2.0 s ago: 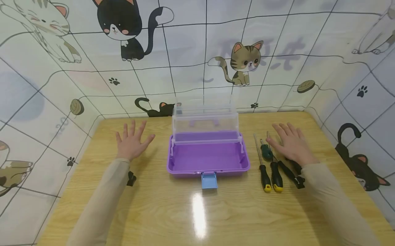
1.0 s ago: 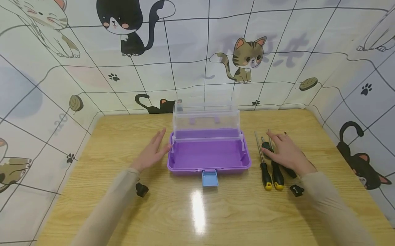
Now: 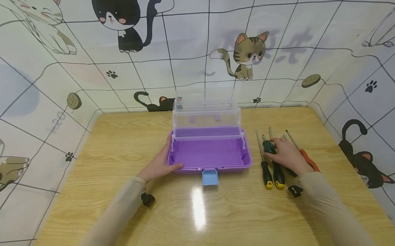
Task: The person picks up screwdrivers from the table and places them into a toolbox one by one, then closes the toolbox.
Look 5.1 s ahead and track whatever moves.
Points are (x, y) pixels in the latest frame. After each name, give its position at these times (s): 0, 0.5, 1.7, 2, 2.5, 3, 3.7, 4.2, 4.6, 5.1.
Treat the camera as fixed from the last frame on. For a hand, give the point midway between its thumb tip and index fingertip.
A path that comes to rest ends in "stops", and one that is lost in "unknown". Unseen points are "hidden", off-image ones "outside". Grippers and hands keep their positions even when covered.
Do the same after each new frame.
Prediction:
stubby green screwdriver: (267, 146) (266, 144) (266, 141) (266, 139) (268, 135) (267, 129) (264, 122) (258, 119) (252, 116) (246, 113)
right hand: (270, 147) (268, 147) (271, 143) (270, 141) (272, 136) (270, 130) (268, 123) (262, 120) (256, 118) (251, 114)

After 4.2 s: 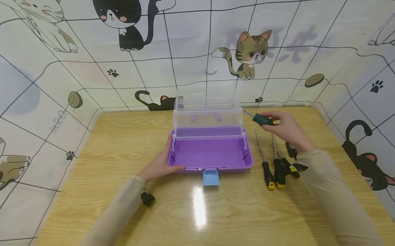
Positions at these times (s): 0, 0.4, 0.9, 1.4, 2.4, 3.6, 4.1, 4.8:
stubby green screwdriver: (260, 119) (254, 116) (248, 113) (242, 109) (233, 102) (213, 101) (212, 104) (213, 104)
right hand: (264, 120) (258, 118) (253, 114) (247, 111) (239, 103) (220, 102) stops

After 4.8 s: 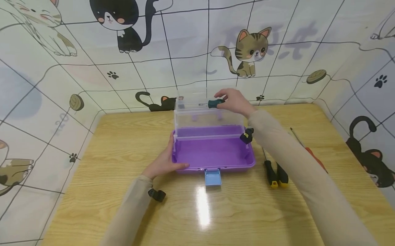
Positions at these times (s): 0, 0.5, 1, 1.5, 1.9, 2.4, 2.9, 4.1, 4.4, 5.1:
right hand: (219, 102) (238, 103) (251, 110) (258, 115) (264, 120) (280, 126) (290, 132) (309, 146) (313, 150) (314, 157)

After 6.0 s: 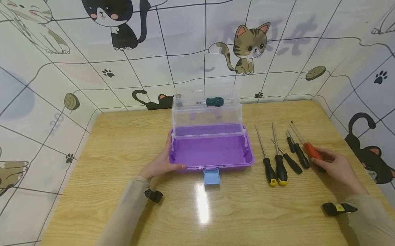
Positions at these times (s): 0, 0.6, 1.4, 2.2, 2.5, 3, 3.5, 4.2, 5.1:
red-handled screwdriver: (308, 147) (310, 143) (303, 139) (297, 136) (293, 135) (287, 134) (278, 136) (264, 140) (253, 141)
right hand: (315, 154) (315, 151) (311, 145) (304, 141) (301, 141) (296, 141) (289, 142) (276, 146) (265, 147)

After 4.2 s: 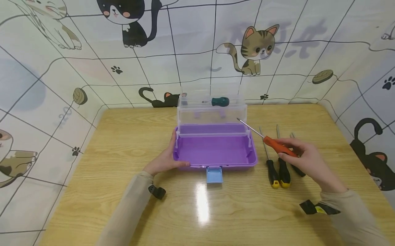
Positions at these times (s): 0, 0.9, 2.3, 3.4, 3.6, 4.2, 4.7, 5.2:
red-handled screwdriver: (268, 141) (257, 142) (236, 148) (218, 152) (216, 153) (214, 159) stops
right hand: (280, 148) (268, 148) (248, 153) (232, 155) (229, 156) (226, 159) (226, 161) (225, 156)

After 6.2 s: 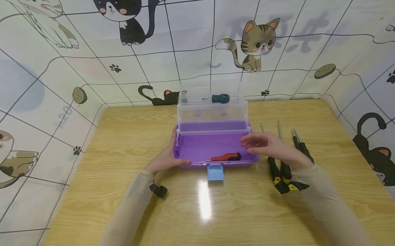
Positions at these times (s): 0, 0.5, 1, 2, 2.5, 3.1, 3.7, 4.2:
black and yellow screwdriver: (271, 159) (271, 159) (271, 159) (271, 159) (271, 159) (264, 156) (262, 155) (264, 149)
right hand: (247, 147) (257, 145) (272, 146) (281, 158) (273, 161) (266, 162) (267, 163) (270, 156)

